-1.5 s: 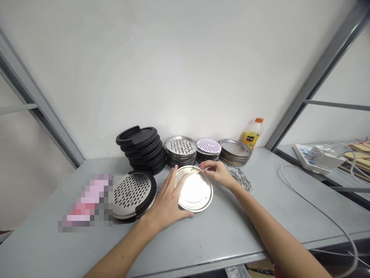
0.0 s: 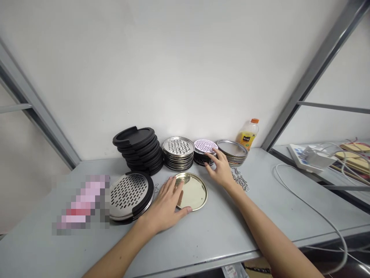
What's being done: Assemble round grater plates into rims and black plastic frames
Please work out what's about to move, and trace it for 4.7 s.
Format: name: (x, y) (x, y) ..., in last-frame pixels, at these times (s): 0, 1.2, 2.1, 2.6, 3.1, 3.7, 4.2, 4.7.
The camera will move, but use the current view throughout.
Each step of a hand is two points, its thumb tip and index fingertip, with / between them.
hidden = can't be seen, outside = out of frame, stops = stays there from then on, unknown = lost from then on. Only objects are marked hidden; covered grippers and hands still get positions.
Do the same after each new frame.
thin lilac perforated grater disc: (205, 145) (209, 140) (191, 168) (188, 172) (187, 173) (188, 176) stops
left hand: (190, 209)/(183, 182) (190, 208)/(188, 185) (177, 183)/(177, 173) (174, 180)/(175, 180) (173, 180)/(177, 178) (174, 182)/(179, 180) (173, 182)/(179, 180) (172, 181)/(176, 172)
right hand: (206, 163)/(206, 153) (214, 157)/(213, 143) (205, 163)/(206, 152) (200, 169)/(199, 158) (201, 170)/(198, 160) (201, 167)/(195, 164) (198, 171)/(192, 167) (197, 174)/(192, 168)

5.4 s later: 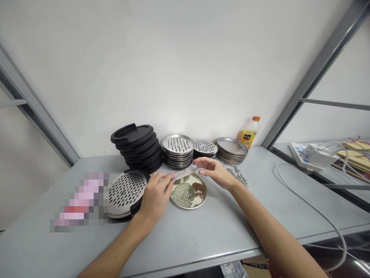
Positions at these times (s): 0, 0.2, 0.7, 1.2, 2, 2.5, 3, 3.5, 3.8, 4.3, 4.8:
thin lilac perforated grater disc: (186, 171) (185, 173) (186, 175) (188, 180) (198, 166) (193, 179) (191, 177) (190, 184) (189, 185) stops
left hand: (172, 180)/(176, 175) (173, 180)/(176, 176) (174, 181)/(176, 172) (181, 188)/(179, 169) (181, 196)/(178, 168) (179, 186)/(183, 174) (176, 183)/(180, 184) (176, 188)/(180, 192) (176, 192)/(179, 197) (175, 192)/(178, 199) (177, 191)/(181, 196)
right hand: (200, 172)/(195, 163) (198, 171)/(196, 165) (199, 171)/(200, 170) (203, 176)/(202, 174) (210, 161)/(211, 161) (204, 171)/(205, 169) (205, 169)/(205, 171) (200, 173)/(195, 173) (199, 176)/(195, 178) stops

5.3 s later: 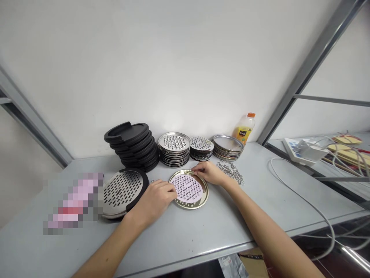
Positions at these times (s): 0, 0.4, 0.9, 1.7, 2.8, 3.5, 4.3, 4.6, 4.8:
left hand: (174, 194)/(175, 201) (176, 197)/(177, 202) (183, 205)/(183, 183) (183, 203)/(182, 182) (180, 197)/(179, 181) (182, 200)/(179, 181) (183, 198)/(179, 180) (184, 197)/(180, 182) (184, 206)/(180, 182)
right hand: (194, 173)/(190, 175) (195, 172)/(191, 174) (196, 178)/(191, 174) (197, 181)/(191, 175) (192, 179)/(189, 173) (194, 182)/(188, 173) (194, 179)/(188, 173) (194, 176)/(187, 171) (195, 175)/(189, 170)

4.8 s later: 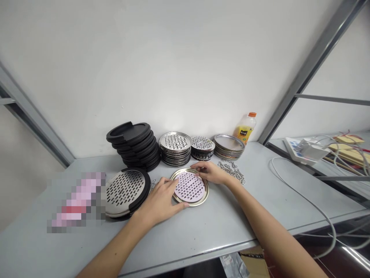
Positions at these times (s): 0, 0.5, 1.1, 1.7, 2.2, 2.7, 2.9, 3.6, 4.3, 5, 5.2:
left hand: (186, 205)/(182, 182) (187, 206)/(181, 193) (186, 202)/(179, 178) (187, 203)/(178, 177) (183, 205)/(182, 177) (182, 205)/(183, 177) (181, 200)/(179, 175) (190, 222)/(196, 207) (187, 212)/(181, 178) stops
right hand: (196, 174)/(190, 169) (194, 183)/(188, 171) (194, 199)/(185, 170) (194, 200)/(183, 172) (192, 176)/(189, 169) (195, 172)/(192, 169) (197, 173)/(194, 171) (192, 170)/(189, 169) (197, 204)/(190, 171) (193, 206)/(192, 168) (192, 206)/(190, 170)

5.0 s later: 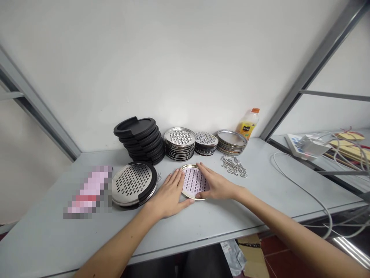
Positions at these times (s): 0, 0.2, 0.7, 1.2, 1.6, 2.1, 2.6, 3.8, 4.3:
solid shiny round metal tray: (194, 182) (194, 182) (193, 182) (197, 181) (201, 185) stops
rimmed perforated steel grater plate: (180, 137) (180, 137) (180, 137) (180, 137) (180, 137) (180, 137) (178, 138) (193, 160) (195, 165)
right hand: (198, 197)/(197, 162) (197, 197)/(195, 164) (197, 197)/(193, 165) (199, 182)/(195, 161) (191, 145)/(187, 139) (203, 143)/(198, 137) (186, 136)/(182, 137) (209, 147)/(205, 148) (208, 149)/(203, 146)

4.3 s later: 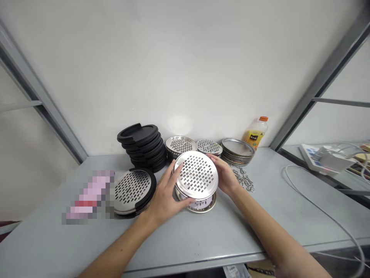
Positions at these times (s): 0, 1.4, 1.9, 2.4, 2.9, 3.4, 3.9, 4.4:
solid shiny round metal tray: (199, 206) (199, 206) (199, 206) (199, 206) (199, 206) (199, 206) (196, 178) (192, 178)
rimmed perforated steel grater plate: (196, 175) (192, 168) (198, 180) (197, 188) (197, 188) (198, 188) (192, 174) hidden
left hand: (193, 199)/(182, 164) (179, 183)/(171, 162) (191, 195)/(180, 173) (191, 210)/(184, 180) (189, 206)/(184, 180) (194, 211)/(188, 182) (181, 181)/(184, 176) (181, 176)/(180, 170)
right hand: (210, 158)/(205, 155) (214, 167)/(196, 162) (216, 195)/(201, 166) (214, 206)/(197, 174) (204, 181)/(200, 170) (203, 184)/(196, 174) (211, 169)/(199, 169) (204, 173)/(204, 175)

